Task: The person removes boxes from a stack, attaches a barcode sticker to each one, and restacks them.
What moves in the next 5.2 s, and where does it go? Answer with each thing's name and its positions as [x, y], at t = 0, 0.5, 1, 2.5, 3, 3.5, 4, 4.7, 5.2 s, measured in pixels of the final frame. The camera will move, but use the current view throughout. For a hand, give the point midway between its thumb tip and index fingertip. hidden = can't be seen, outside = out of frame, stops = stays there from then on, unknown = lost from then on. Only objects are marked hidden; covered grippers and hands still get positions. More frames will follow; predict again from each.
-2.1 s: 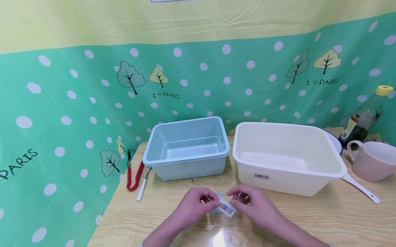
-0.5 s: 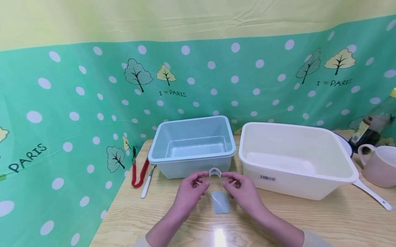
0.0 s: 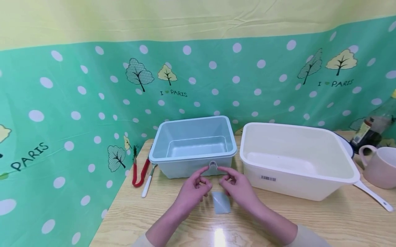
left hand: [208, 177] [206, 175] [208, 177] [221, 176] [237, 168] [239, 162] [243, 161] [245, 161] [247, 163]
right hand: [216, 176] [218, 173] [220, 172] [243, 182] [264, 180] [295, 166] [343, 164] stops

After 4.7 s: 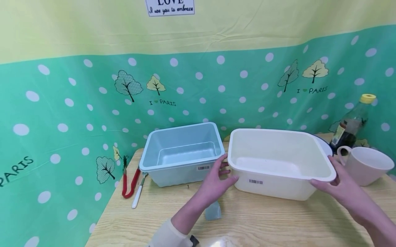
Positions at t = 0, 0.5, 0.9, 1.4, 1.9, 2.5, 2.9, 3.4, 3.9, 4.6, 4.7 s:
white plastic box: [280, 163] [281, 165] [282, 167] [284, 168] [290, 162] [290, 147] [281, 135] [255, 126] [226, 123] [192, 125] [188, 126]
left hand: [232, 165] [234, 167] [237, 168] [235, 165] [238, 159] [233, 144] [223, 132] [201, 124] [176, 123] [142, 127] [138, 128]

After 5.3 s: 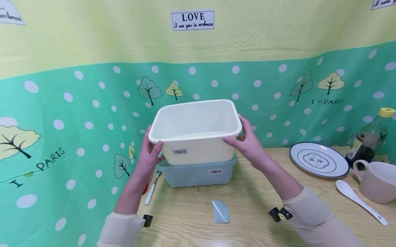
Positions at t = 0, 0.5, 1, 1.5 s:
white plastic box: [196, 132] [201, 136] [203, 140] [205, 143]
left hand: [153, 133] [161, 138] [165, 144] [169, 149]
right hand: [229, 126] [233, 133] [234, 139] [234, 146]

